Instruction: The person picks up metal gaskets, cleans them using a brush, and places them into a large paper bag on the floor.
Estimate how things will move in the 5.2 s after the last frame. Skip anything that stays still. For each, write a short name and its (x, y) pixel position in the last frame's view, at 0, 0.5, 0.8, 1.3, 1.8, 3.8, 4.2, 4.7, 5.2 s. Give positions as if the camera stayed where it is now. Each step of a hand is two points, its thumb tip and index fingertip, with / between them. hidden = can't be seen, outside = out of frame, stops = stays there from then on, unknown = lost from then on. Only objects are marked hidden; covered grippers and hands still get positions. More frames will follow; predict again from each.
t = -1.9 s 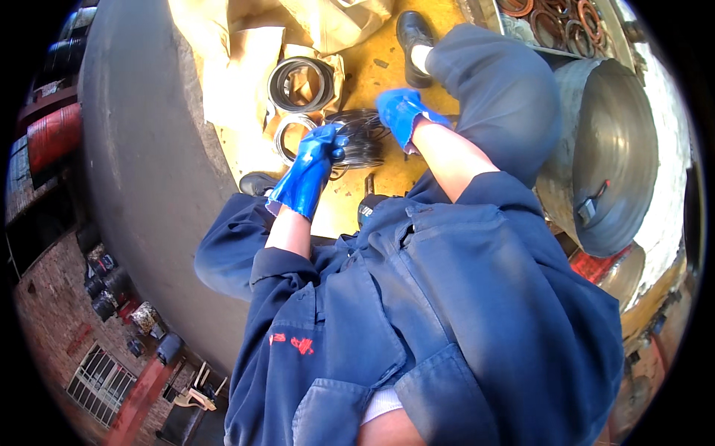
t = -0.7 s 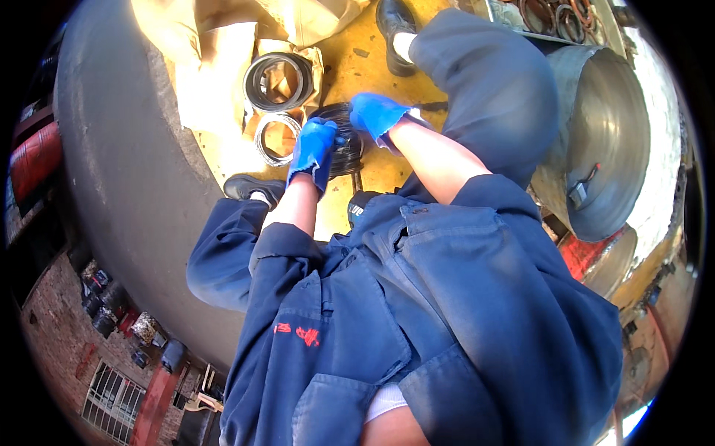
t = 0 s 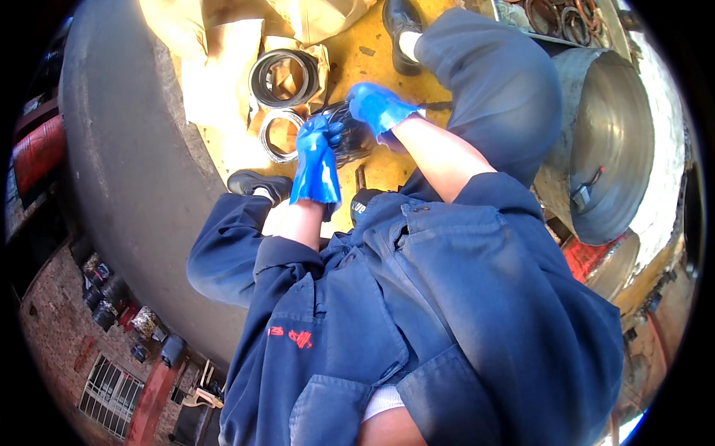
bundle of dark metal gaskets on a wire: (346, 134) (338, 130) (334, 137) (336, 137) (335, 134) (352, 157) (353, 157) (353, 154) (348, 153)
left hand: (320, 117)/(327, 116) (338, 155)/(344, 152) (324, 177)/(324, 170) (316, 129)/(322, 131) (326, 140)/(331, 140) (327, 154)/(326, 154) stops
right hand: (353, 104)/(348, 99) (337, 121)/(336, 134) (330, 154)/(329, 158) (326, 169)/(322, 164) (349, 170)/(346, 165) (344, 149)/(346, 147) (342, 145)/(345, 144) (337, 132)/(340, 134) (327, 126)/(330, 128)

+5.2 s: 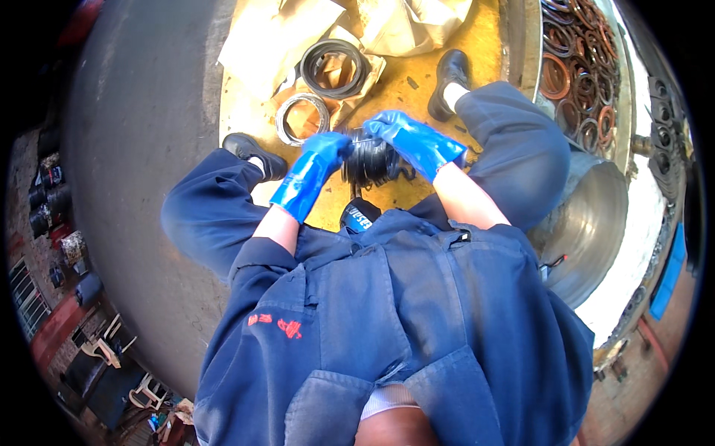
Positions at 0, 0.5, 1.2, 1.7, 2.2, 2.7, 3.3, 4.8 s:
bundle of dark metal gaskets on a wire: (371, 159) (373, 154) (358, 132) (356, 130) (355, 127) (359, 149) (369, 166) (382, 169)
small stack of shiny metal gaskets: (303, 119) (303, 119) (302, 117) (304, 119) (294, 120) (282, 122) (324, 122) (361, 124)
left hand: (344, 153)/(345, 152) (343, 157)/(353, 151) (330, 117)/(318, 121) (339, 108)/(328, 110) (316, 122)/(319, 114) (277, 116)/(280, 106) (335, 117)/(334, 107) (348, 160)/(358, 145)
right hand: (372, 126)/(370, 129) (378, 137)/(379, 130) (364, 138)/(371, 149) unknown

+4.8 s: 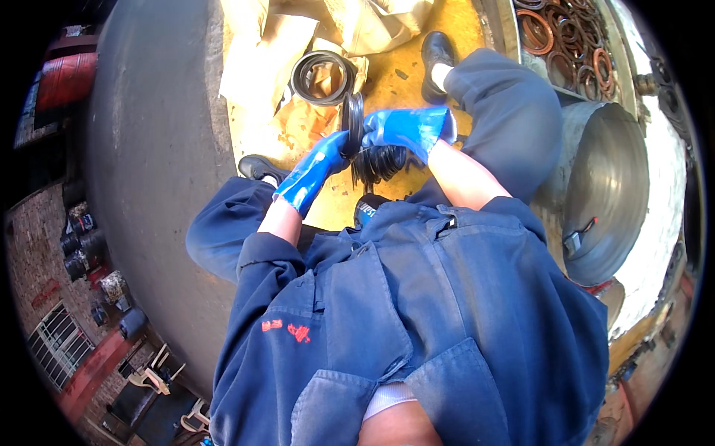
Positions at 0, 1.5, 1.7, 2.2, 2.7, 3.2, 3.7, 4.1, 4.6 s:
bundle of dark metal gaskets on a wire: (380, 162) (387, 157) (383, 158) (349, 165) (351, 169) (351, 169) (343, 167) (339, 165) (335, 165)
small stack of shiny metal gaskets: (352, 125) (349, 125) (344, 124) (323, 135) (348, 143) hidden hidden hidden hidden
left hand: (349, 161)/(356, 145) (363, 156)/(370, 133) (359, 160)/(368, 135) (330, 175)/(338, 149) (340, 172)/(348, 149) (347, 154)/(346, 151) (332, 157)/(330, 158) (321, 156)/(320, 159) (319, 157)/(320, 160)
right hand: (367, 144)/(365, 139) (369, 133)/(370, 132) (363, 137)/(363, 133) (347, 157)/(342, 151) (383, 138)/(382, 131) (363, 146)/(351, 141) (352, 158)/(344, 157) (334, 138)/(335, 136) (334, 160)/(333, 163)

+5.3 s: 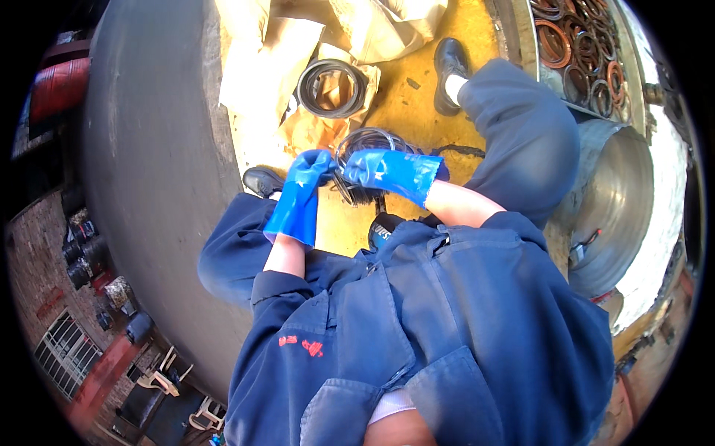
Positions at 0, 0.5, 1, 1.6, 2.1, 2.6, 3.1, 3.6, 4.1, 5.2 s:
bundle of dark metal gaskets on a wire: (371, 165) (373, 159) (367, 156) (368, 157) (367, 169) (358, 190) (364, 190) (365, 189) stops
stack of wide black metal gaskets: (332, 89) (332, 91) (331, 92) (310, 77) (257, 133) (290, 156) (311, 157) (314, 156) (343, 150) (340, 161)
left hand: (323, 152)/(327, 154) (364, 112)/(348, 96) (363, 104)/(353, 97) (321, 82)/(325, 77) (225, 127)/(236, 117) (300, 149)/(295, 137) (325, 163)/(327, 151) (330, 167)/(330, 153) (361, 187)/(361, 145) (350, 200)/(352, 177)
right hand: (350, 175)/(351, 172) (342, 190)/(348, 188) (338, 193)/(345, 194) (339, 192)/(343, 191) (340, 190)/(345, 186) (347, 185)/(350, 179) (353, 172)/(356, 167) (357, 168)/(360, 164) (353, 161)/(357, 157) (364, 139)/(370, 134)

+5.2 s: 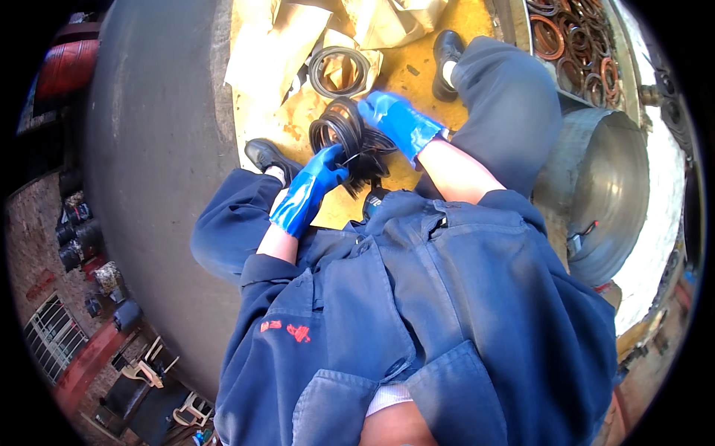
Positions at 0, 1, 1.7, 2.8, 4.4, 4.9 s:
bundle of dark metal gaskets on a wire: (366, 162) (365, 149) (365, 137) (361, 137) (365, 128) (374, 133)
stack of wide black metal gaskets: (338, 132) (368, 121) (365, 116) hidden hidden hidden
left hand: (346, 171)/(350, 150) (362, 128)/(364, 132) (351, 152)/(353, 144) (350, 150)/(350, 150) (348, 160)/(351, 158) (358, 127)/(355, 128)
right hand: (363, 111)/(369, 108) (378, 122)/(377, 138) (360, 124)/(351, 132) (373, 136)/(367, 138) (359, 145)/(353, 144) (348, 158)/(346, 155)

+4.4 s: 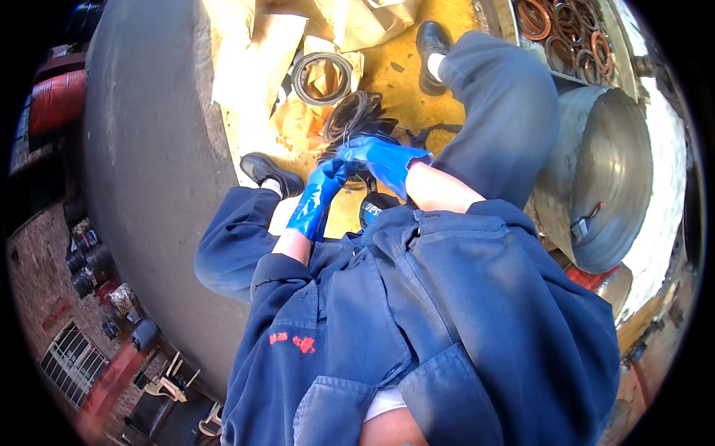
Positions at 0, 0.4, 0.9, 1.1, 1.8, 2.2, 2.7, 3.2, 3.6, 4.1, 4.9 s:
bundle of dark metal gaskets on a wire: (356, 134) (366, 137) (358, 150) (369, 152) (347, 152) (349, 154) (348, 155) (352, 154) (353, 152) (347, 140) (348, 131)
left hand: (343, 167)/(346, 164) (348, 134)/(346, 135) (360, 151)/(363, 149) (361, 160)/(363, 158) (342, 174)/(338, 164) (333, 160)/(334, 151) (328, 154)/(329, 150) (333, 155)/(332, 154) (333, 160)/(333, 156) (305, 101)/(287, 103) (323, 91)/(319, 86)
right hand: (351, 153)/(344, 152) (343, 165)/(341, 162) (366, 120)/(356, 114) (374, 147)/(369, 139) (354, 164)/(356, 159) (354, 164)/(354, 161) (350, 154)/(353, 154) (352, 145)/(354, 146) (344, 138)/(348, 140) (336, 151)/(343, 154) (336, 149)/(347, 154)

